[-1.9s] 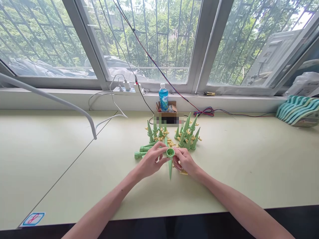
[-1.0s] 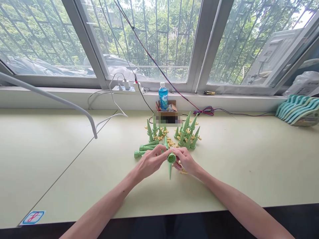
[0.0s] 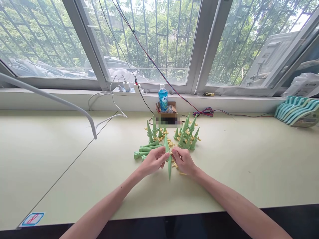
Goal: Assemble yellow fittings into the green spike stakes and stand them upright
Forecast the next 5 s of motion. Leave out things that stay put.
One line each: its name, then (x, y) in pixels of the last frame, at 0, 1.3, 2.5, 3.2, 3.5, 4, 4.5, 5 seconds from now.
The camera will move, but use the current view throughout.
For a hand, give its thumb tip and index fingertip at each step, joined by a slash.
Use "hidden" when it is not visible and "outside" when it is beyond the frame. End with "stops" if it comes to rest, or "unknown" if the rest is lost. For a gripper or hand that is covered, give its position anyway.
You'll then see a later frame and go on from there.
green spike stake: (167, 151) (171, 151) (169, 153) (169, 157) (169, 158) (170, 153) stops
left hand: (169, 152)/(166, 158) (168, 152)/(168, 147) (171, 158)/(169, 155) (166, 158)/(170, 156) (165, 158)/(170, 158) (167, 151)/(166, 148) (171, 152)/(167, 156) (170, 156)/(171, 155)
right hand: (173, 150)/(175, 159) (176, 145)/(177, 156) (175, 150)/(176, 161) (174, 150)/(177, 164) (173, 151)/(178, 165) (176, 148)/(178, 159) stops

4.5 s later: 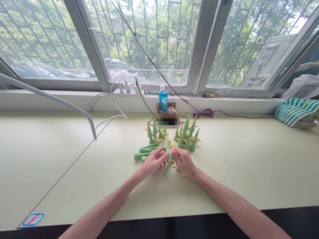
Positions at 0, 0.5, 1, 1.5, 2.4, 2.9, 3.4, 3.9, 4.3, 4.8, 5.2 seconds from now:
left hand: (171, 153)/(168, 157) (170, 157)/(171, 156) (168, 152)/(168, 149) (170, 152)/(165, 158) (170, 159)/(172, 153) (167, 159)/(172, 155) (169, 154)/(168, 156) (169, 154)/(167, 159) (171, 159)/(165, 159) (171, 159)/(171, 154) (167, 149)/(166, 157)

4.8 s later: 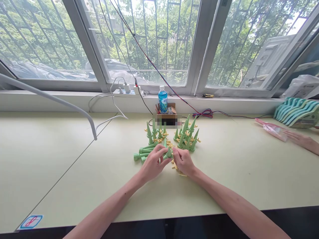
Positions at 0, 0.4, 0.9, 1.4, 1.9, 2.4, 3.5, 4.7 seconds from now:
left hand: (171, 159)/(171, 154) (167, 150)/(166, 158) (170, 153)/(166, 161) (172, 160)/(168, 156) (170, 159)/(170, 157) (167, 149)/(166, 160) (170, 158)/(171, 158) (168, 154)/(171, 155)
right hand: (173, 149)/(176, 160) (176, 147)/(178, 158) (174, 150)/(177, 159) (174, 149)/(177, 162) (173, 149)/(176, 165) (176, 149)/(177, 160) (173, 149)/(176, 163) (170, 154)/(177, 161)

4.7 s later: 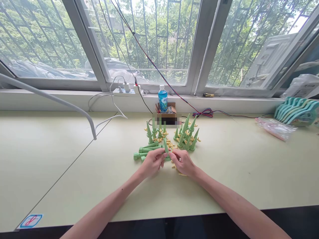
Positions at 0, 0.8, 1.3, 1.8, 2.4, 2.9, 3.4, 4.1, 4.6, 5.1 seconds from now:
green spike stake: (167, 152) (167, 152) (167, 152) (167, 153) (168, 152) (168, 152) (167, 154) (166, 157) stops
small yellow fitting: (170, 153) (168, 156) (168, 157) (169, 157) (169, 157) (169, 156) (176, 147) (175, 145) (174, 147) (174, 147)
left hand: (168, 154)/(171, 154) (168, 156)/(166, 164) (168, 156)/(166, 165) (168, 151)/(166, 162) (169, 152)/(170, 152) (170, 152)/(168, 154) (170, 157)/(165, 157) (172, 158)/(168, 155) (168, 153)/(168, 157) (162, 148)/(166, 155)
right hand: (170, 154)/(177, 161) (167, 159)/(173, 165) (166, 160)/(174, 165) (165, 159)/(175, 164) (164, 161)/(174, 164) (165, 160)/(176, 164) (179, 145)/(179, 155) (175, 146)/(175, 150) (174, 149)/(173, 148) (175, 148)/(174, 151)

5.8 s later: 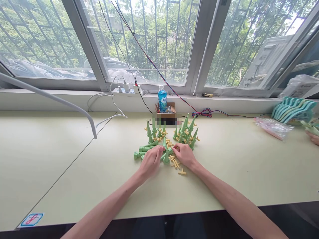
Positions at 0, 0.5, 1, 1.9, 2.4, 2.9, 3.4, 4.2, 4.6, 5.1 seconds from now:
left hand: (161, 147)/(165, 153) (162, 147)/(165, 154) (163, 147)/(163, 153) (165, 151)/(171, 148) (165, 152)/(169, 152) (165, 151)/(166, 153) (165, 152)/(167, 154) (161, 147)/(161, 155) (160, 146)/(164, 143) (172, 157)/(168, 154)

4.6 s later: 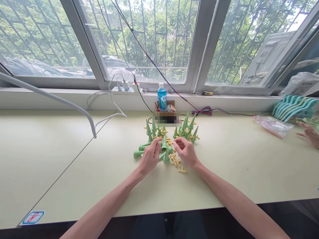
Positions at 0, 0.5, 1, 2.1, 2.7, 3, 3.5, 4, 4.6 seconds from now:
green spike stake: (166, 157) (166, 157) (164, 154) (158, 147) (159, 148) stops
small yellow fitting: (173, 142) (172, 142) (172, 142) (170, 144) (168, 147) (167, 148) stops
left hand: (160, 144)/(163, 142) (171, 155)/(168, 152) (170, 156)/(162, 160) (164, 144)/(158, 152) (165, 144)/(158, 152) stops
right hand: (174, 143)/(174, 144) (174, 143)/(173, 144) (173, 144)/(172, 145) (172, 145)/(172, 147) (170, 147)/(170, 149) (170, 148)/(169, 150) (170, 148)/(168, 151) stops

